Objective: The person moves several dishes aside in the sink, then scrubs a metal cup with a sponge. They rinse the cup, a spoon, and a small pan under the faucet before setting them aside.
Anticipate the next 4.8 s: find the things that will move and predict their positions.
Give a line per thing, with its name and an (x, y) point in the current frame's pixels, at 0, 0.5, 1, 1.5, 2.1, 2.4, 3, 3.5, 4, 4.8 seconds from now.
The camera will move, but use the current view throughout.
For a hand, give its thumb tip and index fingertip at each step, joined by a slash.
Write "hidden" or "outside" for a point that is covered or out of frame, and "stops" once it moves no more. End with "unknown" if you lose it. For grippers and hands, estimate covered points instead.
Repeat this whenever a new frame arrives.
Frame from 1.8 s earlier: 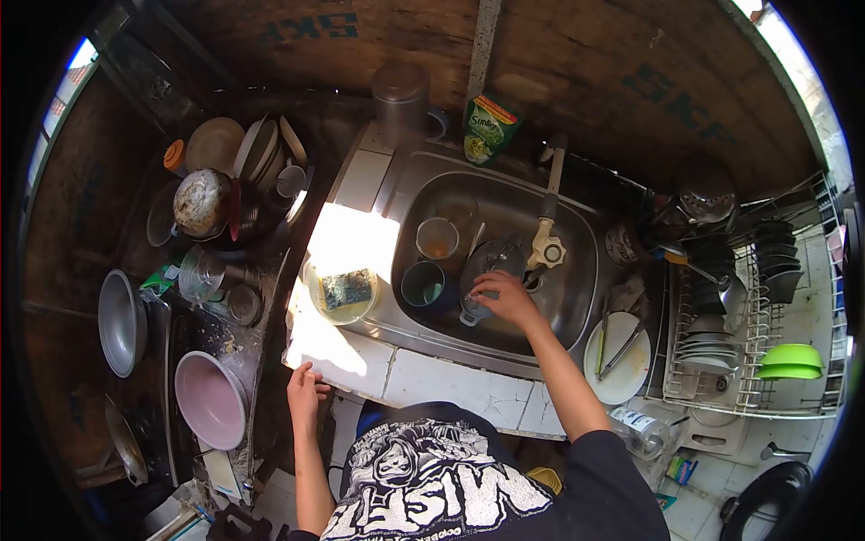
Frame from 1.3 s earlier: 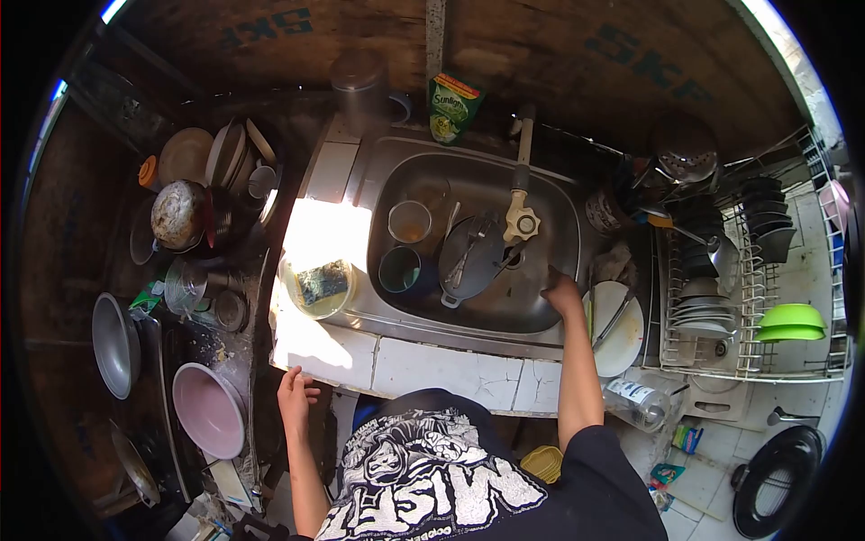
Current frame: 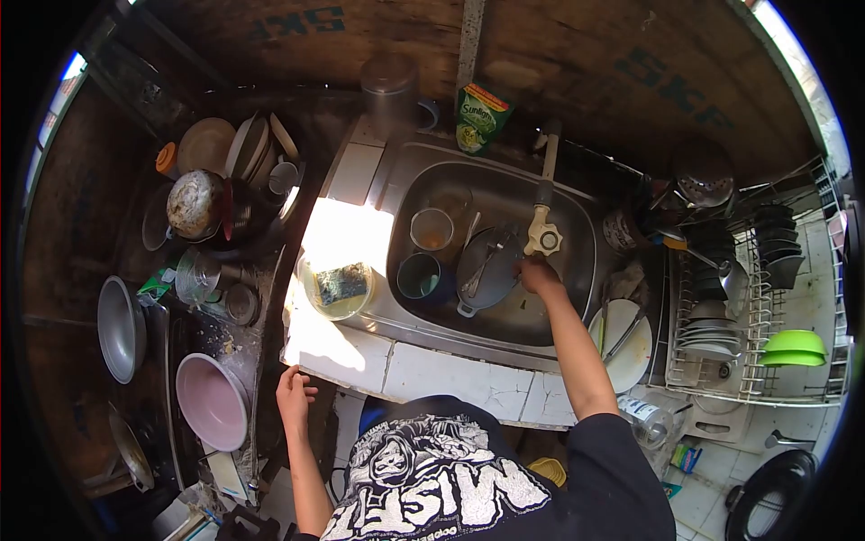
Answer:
bunch of metal forks: (478, 272) (478, 272) (478, 272) (478, 272) (478, 272) (478, 272) (478, 272) (484, 254) (477, 271) (604, 325)
left hand: (297, 375)/(298, 366) (302, 376)/(303, 367) (302, 375)/(302, 365) (303, 380)/(303, 370) (302, 381)/(303, 372) (305, 378)/(304, 369) (306, 379)/(306, 370) (297, 386)/(297, 376) (295, 384)/(296, 375) (311, 367)/(314, 358)
right hand: (528, 276)/(515, 272) (559, 296)/(561, 281) (555, 304)/(553, 286) (541, 318)/(542, 285) (545, 299)/(542, 287) (546, 302)/(545, 291) (535, 279)/(532, 269) (472, 267)/(478, 269) (477, 272)/(484, 275) (598, 334)/(599, 337)

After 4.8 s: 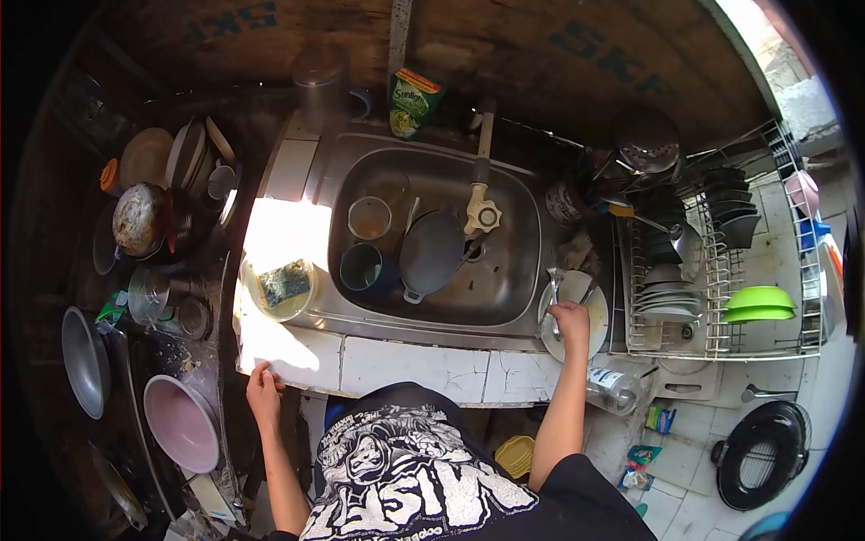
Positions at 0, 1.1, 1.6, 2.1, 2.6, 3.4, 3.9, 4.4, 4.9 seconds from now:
gray oval pan with two handles: (431, 253) (432, 252) (478, 257) (503, 262) (553, 282) (509, 350) stops
blue mug with green interior: (362, 268) (362, 268) (362, 268) (362, 268) (362, 268) (362, 268) (362, 268) (367, 279) (465, 279)
left hand: (267, 373)/(269, 363) (259, 386)/(260, 376) (258, 382)/(260, 373) (257, 382)/(258, 373) (260, 370)/(264, 363) (229, 340)/(235, 333) (211, 305)/(216, 300) (210, 263)/(217, 256) (374, 242)/(377, 189)
right hand: (551, 307)/(552, 310) (438, 276)/(442, 283) (495, 271)/(500, 278) (519, 267)/(528, 244) (572, 310)/(587, 288) (527, 376)/(540, 361) (440, 316)/(461, 299) (382, 278)/(401, 266) (471, 293)/(474, 287)

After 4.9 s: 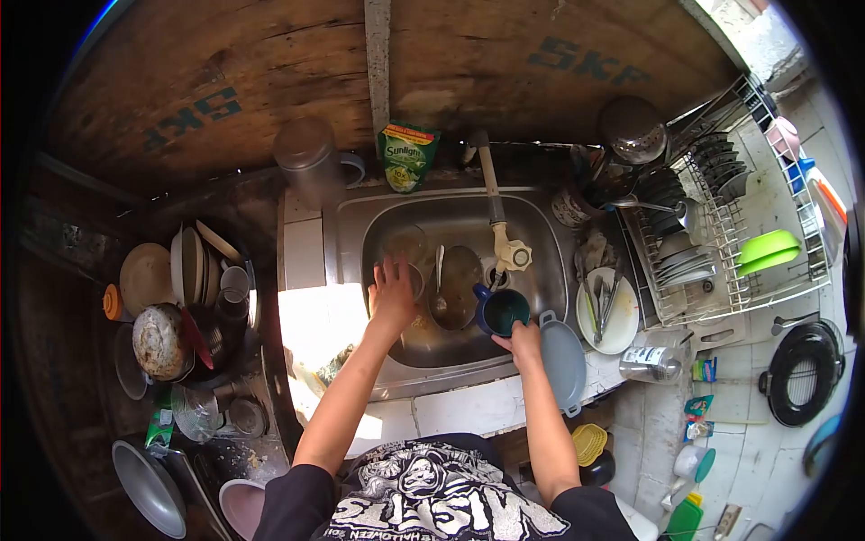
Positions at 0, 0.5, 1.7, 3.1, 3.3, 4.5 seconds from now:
blue mug with green interior: (504, 311) (512, 290) (539, 293) stops
tall gray cup: (408, 281) (414, 282) (449, 301) (434, 313) stops
dark-handled kitchen knife: hidden hidden (498, 282) (506, 303) (501, 303) (513, 301)
left hand: (413, 305)/(401, 255) (424, 307)/(406, 253) (463, 320)/(448, 270) (443, 329)/(424, 281) stops
right hand: (513, 322)/(513, 314) (515, 298)/(515, 294) (486, 297)/(485, 307) (503, 327)/(509, 315) (499, 328)/(504, 315) (502, 323)/(512, 312)

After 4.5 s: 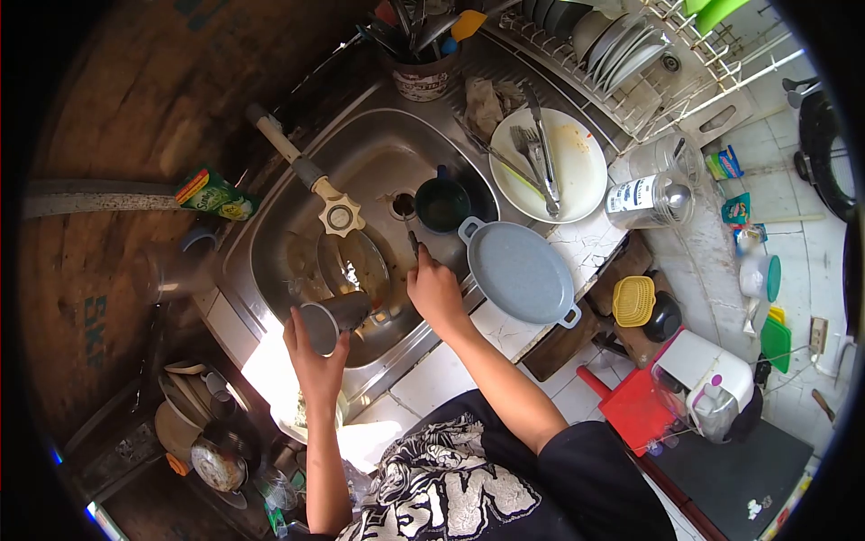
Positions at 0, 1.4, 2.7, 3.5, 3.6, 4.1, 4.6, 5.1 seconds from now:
tall gray cup: (331, 321) (315, 327) (322, 332) (314, 335) (315, 331) (311, 326) (307, 343) (312, 338)
dark-handled kitchen knife: (412, 237) hidden hidden hidden hidden hidden (403, 190) (400, 188)
left hand: (343, 336)/(292, 309) (327, 343)/(280, 317) (334, 347)/(285, 335) (327, 348)/(278, 340) (328, 344)/(279, 337) (325, 340)/(275, 331) (320, 357)/(271, 349) (323, 353)/(274, 344)
right hand: (416, 268)/(423, 247) (394, 203)/(398, 202) (395, 176)/(393, 180) (386, 172)/(387, 176) (391, 174)/(392, 178) (382, 194)/(383, 197) (401, 174)/(399, 175) (404, 175)/(401, 176)

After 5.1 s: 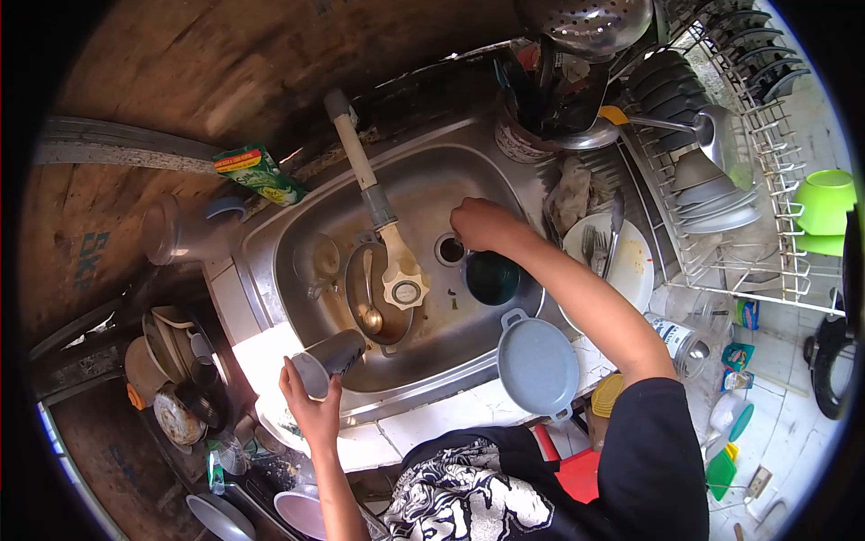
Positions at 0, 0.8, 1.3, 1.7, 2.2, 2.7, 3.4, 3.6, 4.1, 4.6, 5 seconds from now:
right hand: (470, 233)/(466, 231) (465, 239)/(461, 237) (463, 241)/(459, 240) (448, 235)/(448, 233) (459, 234)/(456, 233) (454, 226)/(454, 227) (455, 230)/(453, 232) (460, 232)/(458, 234) (470, 232)/(466, 231) (459, 226)/(457, 228) (466, 238)/(464, 237)

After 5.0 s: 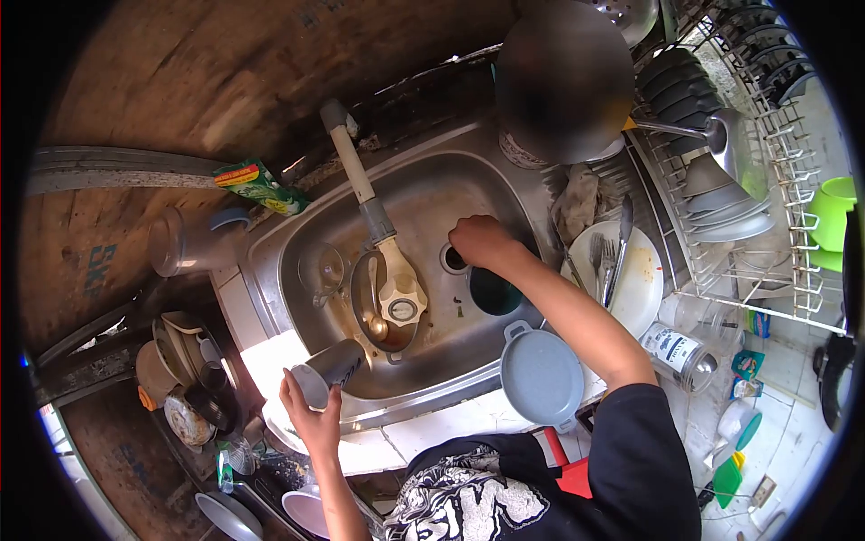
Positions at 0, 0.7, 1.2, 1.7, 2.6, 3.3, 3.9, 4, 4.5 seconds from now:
tall gray cup: (324, 372) (322, 376) (325, 385) (334, 404) (314, 454) (401, 321) (407, 308) (408, 308) (403, 316)
dark-handled kitchen knife: hidden hidden hidden (546, 260) (432, 429) (447, 429) stops
left hand: (331, 391)/(284, 367) (329, 393)/(281, 371) (333, 403)/(283, 382) (346, 423)/(293, 397) (341, 460)/(278, 441) (419, 342)/(376, 297) (420, 329)/(380, 281) (421, 329)/(382, 283) (420, 336)/(377, 291)
right hand: (470, 248)/(468, 246) (467, 250)/(465, 248) (472, 249)/(470, 247) (585, 260)/(579, 243) (474, 435)/(474, 422) (456, 418)/(466, 392) (417, 325)/(373, 301) (419, 328)/(371, 301) (418, 333)/(378, 293)

